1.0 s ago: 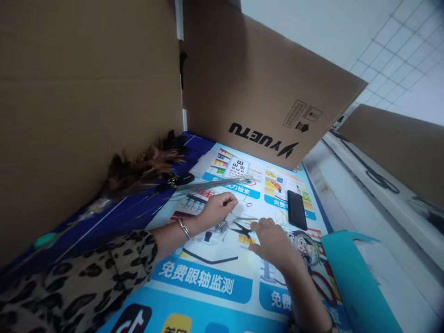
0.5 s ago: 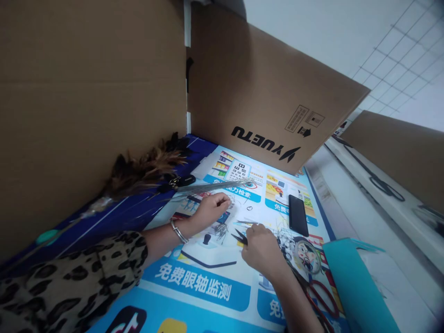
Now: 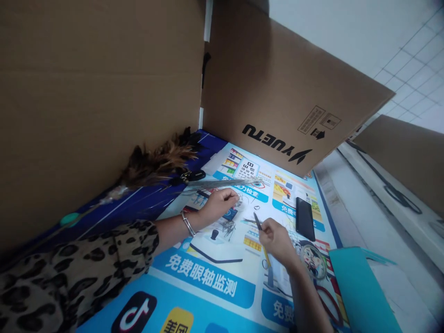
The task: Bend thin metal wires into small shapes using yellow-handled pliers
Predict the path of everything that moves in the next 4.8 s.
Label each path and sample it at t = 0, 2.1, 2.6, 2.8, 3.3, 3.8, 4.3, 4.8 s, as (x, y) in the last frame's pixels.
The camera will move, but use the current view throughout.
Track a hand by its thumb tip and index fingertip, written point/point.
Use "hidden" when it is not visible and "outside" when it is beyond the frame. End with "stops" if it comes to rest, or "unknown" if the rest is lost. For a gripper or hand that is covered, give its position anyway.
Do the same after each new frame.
yellow-handled pliers: (259, 227) hidden hidden hidden (267, 218) (258, 228) (253, 234) (247, 239)

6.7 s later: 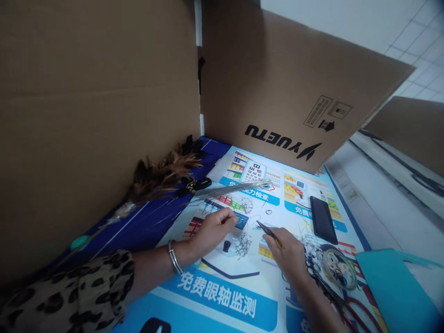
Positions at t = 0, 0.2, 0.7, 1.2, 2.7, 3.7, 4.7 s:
yellow-handled pliers: (269, 232) (267, 233) (259, 237) (266, 234) (267, 234) (263, 237) (263, 238)
left hand: (237, 218)/(232, 226) (238, 219)/(233, 228) (247, 235)/(244, 240) (243, 225)/(240, 230) (246, 236)/(248, 231) (241, 230)/(243, 225) (240, 226)/(246, 222)
right hand: (267, 236)/(268, 233) (266, 238)/(267, 233) (260, 242)/(260, 245) (265, 239)/(266, 246) (267, 239)/(265, 244) (263, 242)/(264, 241) (263, 244)/(264, 240)

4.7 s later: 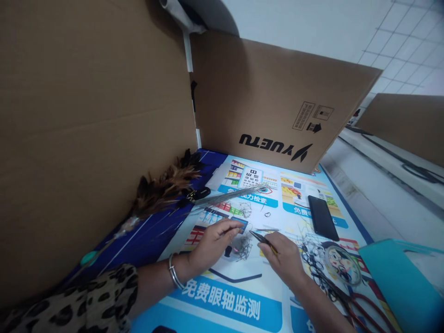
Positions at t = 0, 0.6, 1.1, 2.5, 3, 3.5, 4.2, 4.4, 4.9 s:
yellow-handled pliers: (262, 240) (263, 238) (262, 239) (280, 230) (274, 233) stops
left hand: (238, 229)/(244, 225) (242, 234)/(246, 235) (240, 233)/(243, 235) (259, 223)/(260, 224) (255, 222)/(259, 222) (253, 223)/(258, 224) (251, 222)/(257, 224) (251, 224)/(258, 226) (255, 225)/(260, 226)
right hand: (262, 245)/(263, 241) (263, 244)/(264, 242) (262, 246)/(263, 241) (279, 235)/(278, 232) (275, 238)/(275, 232) stops

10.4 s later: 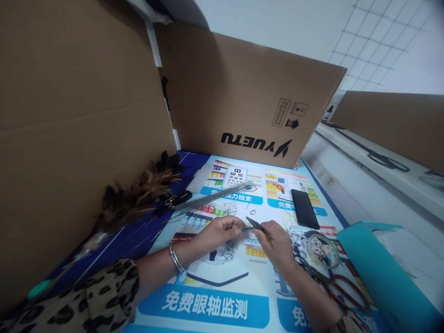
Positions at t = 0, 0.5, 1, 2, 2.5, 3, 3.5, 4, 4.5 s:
left hand: (242, 230)/(245, 228) (241, 229)/(240, 231) (241, 231)/(237, 229) (241, 232)/(239, 230) (240, 232)/(239, 235) (240, 231)/(239, 233) (239, 230)/(238, 234) (241, 226)/(242, 226) (241, 228)/(241, 223)

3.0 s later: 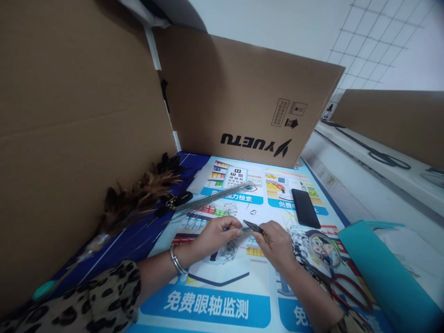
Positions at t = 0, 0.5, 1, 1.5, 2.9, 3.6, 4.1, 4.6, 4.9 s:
left hand: (240, 231)/(240, 233) (239, 230)/(238, 234) (241, 226)/(242, 226) (241, 228)/(241, 223) (239, 228)/(243, 231) stops

